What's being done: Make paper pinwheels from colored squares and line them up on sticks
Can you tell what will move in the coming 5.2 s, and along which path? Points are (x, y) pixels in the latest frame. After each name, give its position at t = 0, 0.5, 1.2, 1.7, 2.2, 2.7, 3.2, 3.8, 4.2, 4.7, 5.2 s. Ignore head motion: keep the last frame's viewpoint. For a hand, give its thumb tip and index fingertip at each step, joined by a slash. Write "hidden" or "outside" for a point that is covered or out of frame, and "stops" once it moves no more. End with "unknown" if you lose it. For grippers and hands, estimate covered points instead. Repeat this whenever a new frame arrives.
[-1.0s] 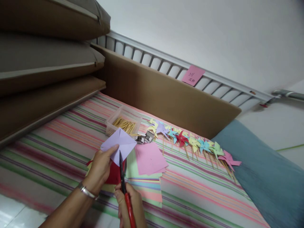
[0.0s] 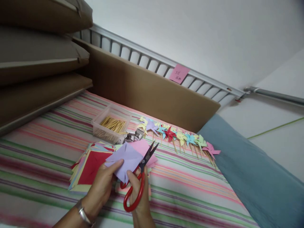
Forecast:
lavender paper square (pinwheel): (124, 161) (115, 170) (102, 142) (102, 143) (102, 144) (103, 145) (103, 145) (98, 141) (99, 145) (110, 151) (128, 154)
red-handled scissors: (141, 170) (135, 168) (108, 188) (105, 190) (110, 186) (109, 185) (110, 186) (115, 190) (184, 190) (184, 188) (184, 188)
left hand: (124, 159)/(126, 159) (117, 163)/(118, 161) (104, 143)/(102, 140) (103, 143)/(102, 140) (105, 145)/(104, 142) (105, 145)/(104, 141) (106, 146)/(104, 141) (101, 143)/(99, 138) (101, 145)/(100, 141) (111, 151)/(111, 145) (125, 156)/(126, 157)
right hand: (129, 171)/(135, 160) (126, 173)/(131, 160) (104, 191)/(99, 189) (102, 193)/(98, 192) (102, 187)/(101, 186) (102, 188)/(100, 187) (104, 187)/(102, 187) (110, 196)/(110, 186) (182, 193)/(181, 182) (144, 159)/(141, 157) (137, 155)/(136, 161)

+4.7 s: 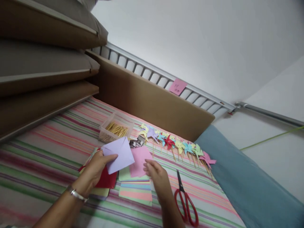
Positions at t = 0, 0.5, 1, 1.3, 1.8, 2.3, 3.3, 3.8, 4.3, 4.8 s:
lavender paper square (pinwheel): (118, 155) (134, 159) (128, 160) (123, 158) (121, 157) (127, 161) (129, 169) (129, 178) (135, 166) (131, 164)
left hand: (120, 155)/(119, 149) (132, 160)/(132, 161) (128, 160)/(129, 161) (124, 157)/(125, 157) (121, 157)/(123, 155) (127, 164)/(128, 163) (127, 172)/(128, 170) (126, 179)/(128, 180) (135, 167)/(135, 163) (130, 163)/(130, 163)
right hand: (148, 164)/(145, 162) (142, 159)/(141, 165) (134, 163)/(133, 165) (133, 166)/(138, 155) (127, 171)/(121, 170) (130, 168)/(128, 171) (131, 171)/(137, 154) (130, 178)/(129, 162) (137, 164)/(140, 155) (134, 164)/(138, 155)

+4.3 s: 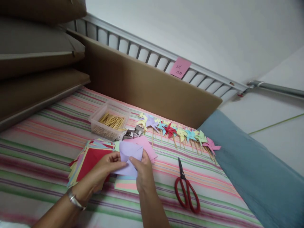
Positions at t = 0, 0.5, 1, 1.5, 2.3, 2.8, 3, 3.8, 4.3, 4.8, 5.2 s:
lavender paper square (pinwheel): (128, 159) (124, 157) (111, 152) (118, 156) (118, 158) (118, 160) (120, 167) (127, 163) (125, 161) (116, 156) (111, 154)
left hand: (127, 160)/(128, 156) (122, 156)/(123, 156) (110, 150)/(110, 151) (118, 157)/(118, 156) (120, 160)/(118, 162) (119, 161)/(118, 163) (118, 169)/(119, 170) (125, 163)/(127, 160) (125, 160)/(126, 159) (116, 153)/(116, 152) (111, 151)/(110, 151)
right hand: (130, 157)/(134, 147) (127, 156)/(132, 147) (120, 166)/(112, 165) (121, 162)/(120, 165) (122, 162)/(120, 165) (126, 161)/(125, 158) (125, 164)/(129, 148) (130, 157)/(135, 146) (127, 158)/(132, 147) (126, 159)/(131, 145) (121, 163)/(115, 160)

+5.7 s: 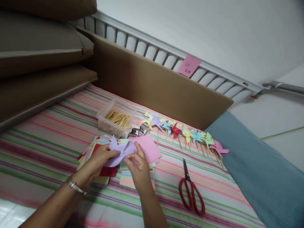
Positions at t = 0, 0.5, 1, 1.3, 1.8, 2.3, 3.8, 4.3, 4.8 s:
lavender paper square (pinwheel): (121, 152) (124, 156) (124, 157) (125, 159) (127, 167) (129, 157) (125, 157) (116, 150) (112, 148)
left hand: (122, 152)/(122, 151) (126, 155)/(125, 155) (127, 157)/(126, 156) (123, 160)/(125, 159) (126, 166)/(129, 164) (131, 157)/(131, 154) (125, 154)/(125, 153) (117, 148)/(117, 148) (114, 146)/(112, 146)
right hand: (126, 159)/(124, 159) (128, 157)/(126, 160) (128, 158)/(127, 161) (132, 159)/(137, 144) (130, 167)/(126, 153) (131, 155)/(136, 146) (132, 151)/(129, 154) (123, 157)/(123, 155) (124, 160)/(116, 155)

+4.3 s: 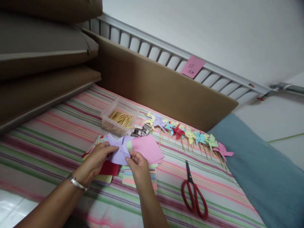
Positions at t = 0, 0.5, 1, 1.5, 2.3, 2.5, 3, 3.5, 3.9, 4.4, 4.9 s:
lavender paper square (pinwheel): (120, 149) (116, 148) (116, 149) (116, 148) (126, 154) (127, 155) (127, 156) (127, 154) (127, 157) (113, 142) (109, 153)
left hand: (121, 147)/(120, 147) (117, 145)/(116, 145) (119, 146)/(118, 146) (119, 146)/(118, 145) (128, 154)/(129, 152) (129, 154)/(129, 152) (129, 155)/(129, 154) (129, 153)/(128, 152) (130, 156)/(129, 154) (116, 143)/(115, 144) (110, 151)/(113, 150)
right hand: (126, 156)/(127, 155) (127, 159)/(120, 154) (127, 162)/(120, 158) (127, 161)/(120, 155) (130, 157)/(128, 159) (131, 156)/(130, 159) (130, 157)/(129, 159) (130, 156)/(130, 154) (129, 158)/(128, 158) (143, 135)/(140, 134) (114, 114)/(116, 112)

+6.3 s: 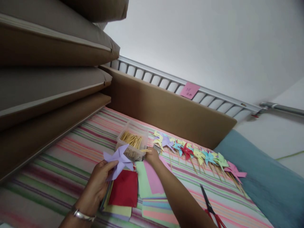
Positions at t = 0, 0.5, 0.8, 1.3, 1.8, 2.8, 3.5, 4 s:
lavender paper square (pinwheel): (119, 161) (120, 161) (132, 170) (147, 177) (151, 173) (147, 175) (145, 173) (144, 173)
thin wooden stick: (142, 150) (144, 150) (148, 163) (160, 200) stops
small metal pin: hidden hidden hidden hidden (171, 186) (166, 184) (163, 183) (162, 182)
left hand: (122, 162)/(120, 161) (122, 162)/(122, 162) (135, 170)/(133, 169) (149, 177)/(146, 177) (153, 175)/(151, 174) (149, 174)/(146, 174) (146, 174)/(146, 174) (145, 174)/(144, 173)
right hand: (143, 152)/(144, 149) (146, 146)/(147, 146) (155, 168)/(156, 172) (165, 181)/(166, 183) (169, 181)/(169, 176) (165, 178)/(163, 174) (165, 185)/(158, 177) (169, 184)/(163, 176)

